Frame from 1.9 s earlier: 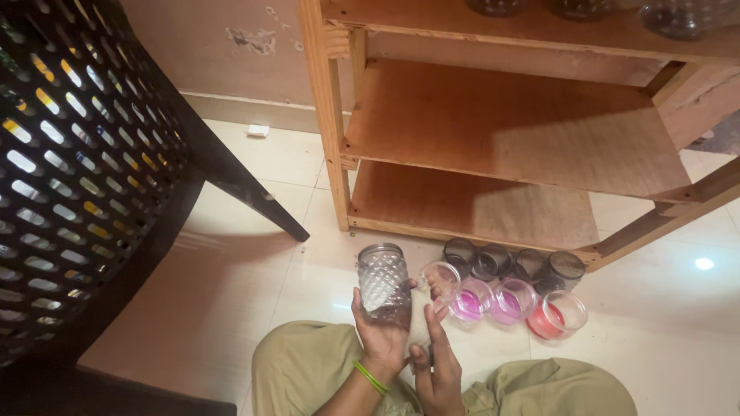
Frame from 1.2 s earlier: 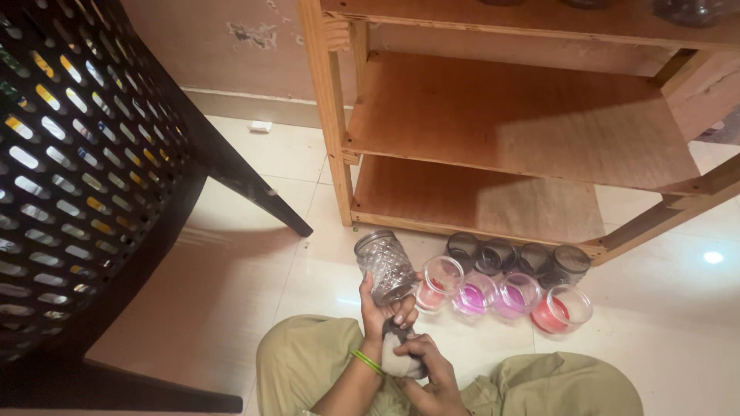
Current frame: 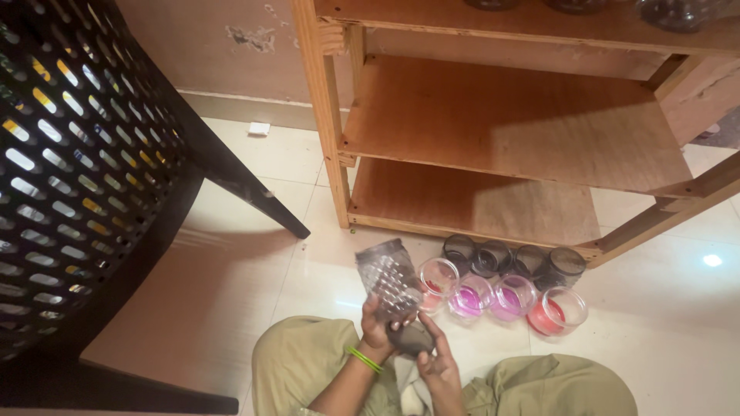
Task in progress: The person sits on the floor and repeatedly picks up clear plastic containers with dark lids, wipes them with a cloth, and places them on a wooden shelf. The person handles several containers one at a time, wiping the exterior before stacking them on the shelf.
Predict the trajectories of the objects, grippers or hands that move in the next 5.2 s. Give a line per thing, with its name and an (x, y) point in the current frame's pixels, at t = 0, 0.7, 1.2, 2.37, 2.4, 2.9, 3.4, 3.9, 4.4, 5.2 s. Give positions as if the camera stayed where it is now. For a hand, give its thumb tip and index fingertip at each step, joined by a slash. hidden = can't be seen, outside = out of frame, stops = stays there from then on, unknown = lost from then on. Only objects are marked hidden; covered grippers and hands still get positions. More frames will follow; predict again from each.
smoky textured plastic jar: (390, 278) (410, 276) (431, 301) (430, 310) stops
dark grey jar lid: (412, 337) (479, 317) (478, 319) (465, 323) (465, 323) (457, 324) (464, 323) stops
pale grey wiping cloth: (408, 381) (474, 364) (486, 357) (479, 353) (478, 353) (471, 360) (477, 368) (479, 365) (474, 354) (475, 362)
left hand: (369, 291)/(404, 274) (417, 307)/(401, 257) (419, 319)/(415, 269) (420, 300)/(422, 282) (420, 299)/(422, 282) (413, 296)/(419, 288) (418, 310)/(413, 278) (421, 313)/(416, 280) (414, 297)/(419, 290) (422, 314)/(413, 279)
right hand: (417, 354)/(422, 319) (472, 338)/(493, 299) (465, 347)/(494, 298) (463, 353)/(475, 305) (464, 353)/(475, 306) (455, 360)/(466, 311) (459, 355)/(480, 297) (460, 360)/(478, 304) (463, 356)/(465, 311) (455, 351)/(476, 294)

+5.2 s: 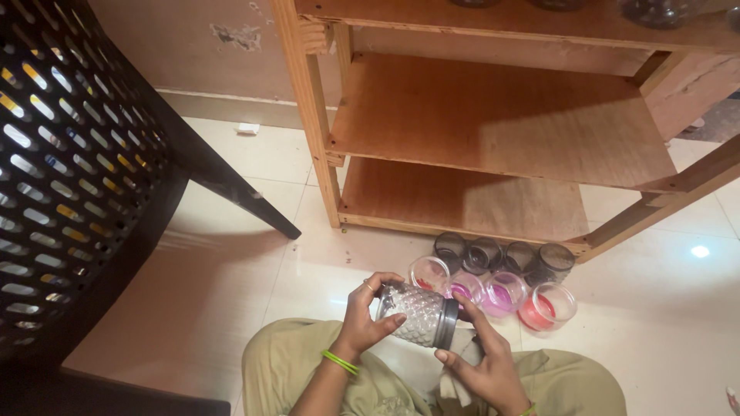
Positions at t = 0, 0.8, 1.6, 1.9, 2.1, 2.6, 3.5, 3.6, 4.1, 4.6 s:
smoky textured plastic jar: (414, 317) (418, 321) (440, 331) (438, 327) (431, 302) (386, 246) (610, 140) stops
dark grey jar lid: (447, 325) (455, 327) (477, 329) (472, 325) (463, 311) (394, 230) (634, 117) (633, 116) (641, 113) (641, 113)
pale grey wiping cloth: (459, 364) (453, 367) (499, 352) (493, 350) (489, 356) (539, 361) (519, 350) (520, 349) (513, 350) (487, 349)
left hand: (406, 316)/(398, 281) (421, 339)/(397, 285) (452, 365)/(431, 303) (450, 355)/(424, 301) (432, 319)/(410, 286) (413, 250)/(372, 214) (624, 163)/(587, 129) (624, 163)/(587, 131) (603, 179)/(603, 128) (425, 308)/(424, 285)
right hand: (439, 353)/(459, 295) (456, 334)/(455, 304) (470, 352)/(493, 310) (463, 348)/(489, 308) (467, 344)/(500, 300) (548, 336)/(540, 318) (521, 335)/(516, 320) (519, 334)/(514, 319) (519, 331)/(504, 317) (513, 338)/(496, 309)

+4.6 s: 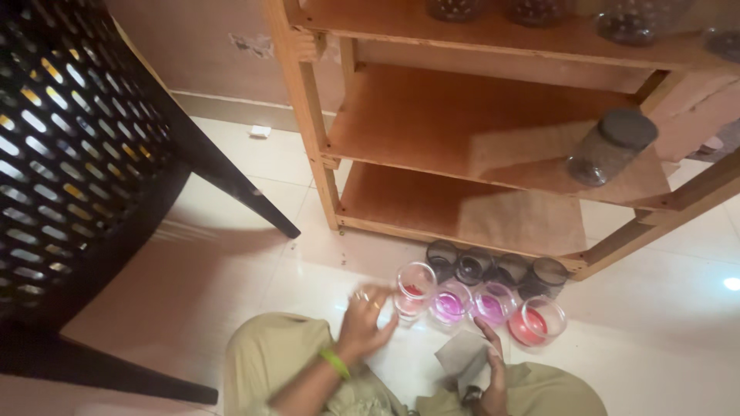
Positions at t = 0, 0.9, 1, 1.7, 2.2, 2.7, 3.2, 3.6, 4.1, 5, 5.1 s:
pale grey wiping cloth: (465, 359) (441, 362) (443, 359) (442, 361) (442, 362) (455, 364) (440, 356) (438, 358) (389, 342) (477, 345) (488, 342)
tall clear jar with red lid: (413, 290) (409, 295) (412, 292) (394, 251) stops
short clear plastic jar: (450, 303) (450, 303) (450, 303) (450, 303) (450, 303) (449, 305) (435, 303) (388, 308) (359, 291) stops
magenta jar lid: (446, 306) (446, 306) (446, 306) (446, 306) (446, 306) (446, 306) (446, 306) (438, 304) (394, 301) stops
smoky textured plastic jar: (441, 259) (441, 259) (441, 259) (441, 259) (441, 259) (441, 259) (441, 259) (441, 259) (441, 259) (432, 300) (431, 307)
left hand: (403, 313)/(403, 290) (421, 324)/(380, 276) (419, 319)/(402, 278) (397, 265)/(391, 247) (404, 268)/(394, 228) (443, 308)/(430, 288) (427, 299)/(416, 288) (376, 298)/(373, 291) (355, 285)/(338, 267) (424, 308)/(433, 301) (422, 310)/(427, 300)
right hand: (491, 350)/(479, 320) (455, 363)/(455, 337) (456, 363)/(456, 336) (454, 364)/(454, 337) (456, 363)/(454, 337) (467, 353)/(472, 332) (440, 350)/(445, 321) (435, 342)/(445, 316) (389, 348)/(386, 319) (492, 353)/(500, 328) (504, 348)/(513, 326)

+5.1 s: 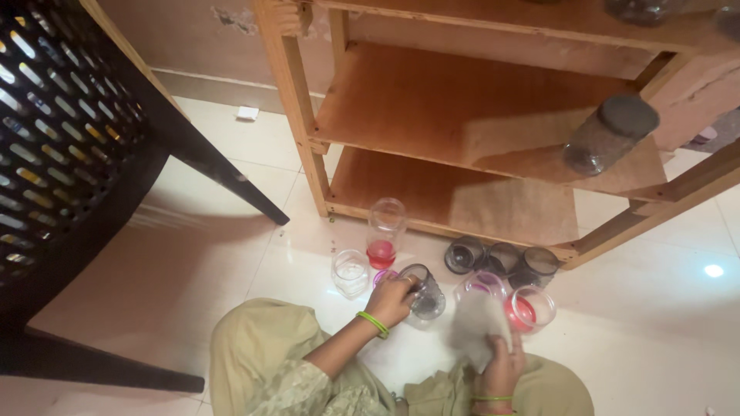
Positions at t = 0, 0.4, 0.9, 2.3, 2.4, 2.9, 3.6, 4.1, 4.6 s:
pale grey wiping cloth: (478, 328) (416, 308) (418, 306) (452, 307) (447, 302) (448, 324) (443, 304) (391, 359) (400, 358)
smoky textured plastic jar: (422, 292) (415, 301) (403, 315) (429, 310) (425, 308) (422, 295) (417, 298) (394, 321) (393, 319)
left hand: (413, 296)/(418, 286) (407, 280)/(411, 286) (377, 262)/(400, 294) (410, 287)/(420, 280) (421, 315)/(425, 288) (432, 323)/(419, 280) (416, 322)/(406, 269) (400, 293)/(410, 282) (380, 273)/(403, 265)
right hand: (493, 335)/(503, 314) (403, 335)/(412, 299) (383, 338)/(425, 288) (403, 332)/(457, 292) (407, 333)/(458, 291) (443, 327)/(441, 307) (439, 320)/(451, 302) (371, 362)/(375, 341) (400, 346)/(383, 324)

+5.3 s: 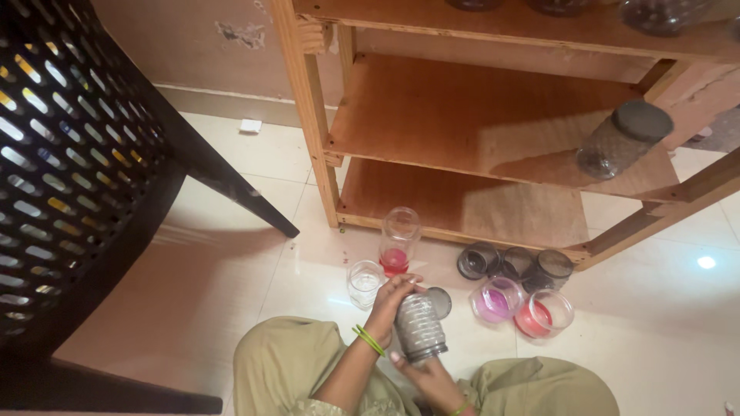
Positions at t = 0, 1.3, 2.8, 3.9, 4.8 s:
pale grey wiping cloth: (423, 347) (434, 355) (442, 346) (460, 306) (481, 293)
smoky textured plastic jar: (420, 327) (426, 326) (401, 303) (418, 336) (431, 364)
dark grey jar lid: (438, 303) (438, 303) (445, 305) (451, 299) (466, 308)
left hand: (409, 280)/(419, 278) (429, 308)/(442, 291) (388, 272)/(409, 268) (417, 295)/(444, 285) (437, 326)/(459, 312)
right hand: (399, 354)/(399, 323) (415, 357)/(416, 330) (453, 327)/(453, 323) (471, 329)/(465, 298) (485, 287)/(477, 287)

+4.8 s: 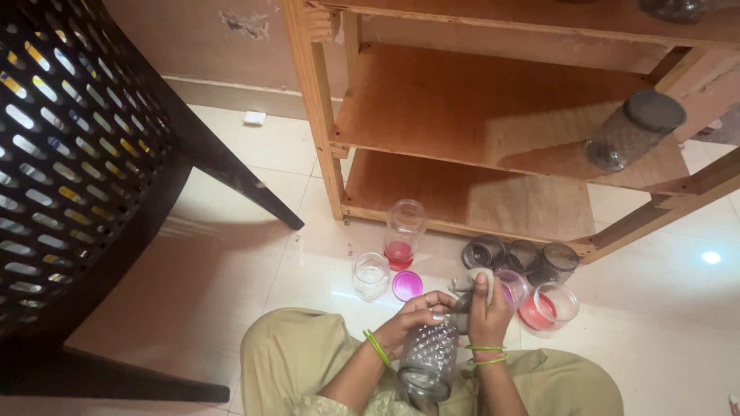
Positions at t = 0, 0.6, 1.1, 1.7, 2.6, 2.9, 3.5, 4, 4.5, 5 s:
pale grey wiping cloth: (480, 285) (464, 296) (482, 314) (463, 343) (443, 337) (439, 340) (437, 338) (439, 337) stops
smoky textured plastic jar: (429, 356) (427, 344) (413, 332) (424, 342) (410, 295) stops
dark grey jar lid: (465, 300) (441, 300) (443, 292) (456, 303) (430, 311) stops
left hand: (436, 318)/(457, 304) (438, 308)/(444, 295) (415, 291)/(438, 286) (435, 322)/(433, 300) (394, 261)/(396, 257) (394, 264)/(395, 256) (394, 264)/(394, 257) stops
right hand: (484, 280)/(476, 279) (463, 303)/(465, 288) (503, 304)/(489, 300) (461, 319)/(466, 287) (419, 338)/(447, 290) (419, 337)/(443, 292) (424, 336)/(436, 298) (421, 334)/(441, 293) (418, 339)/(448, 288) (417, 340)/(446, 291)

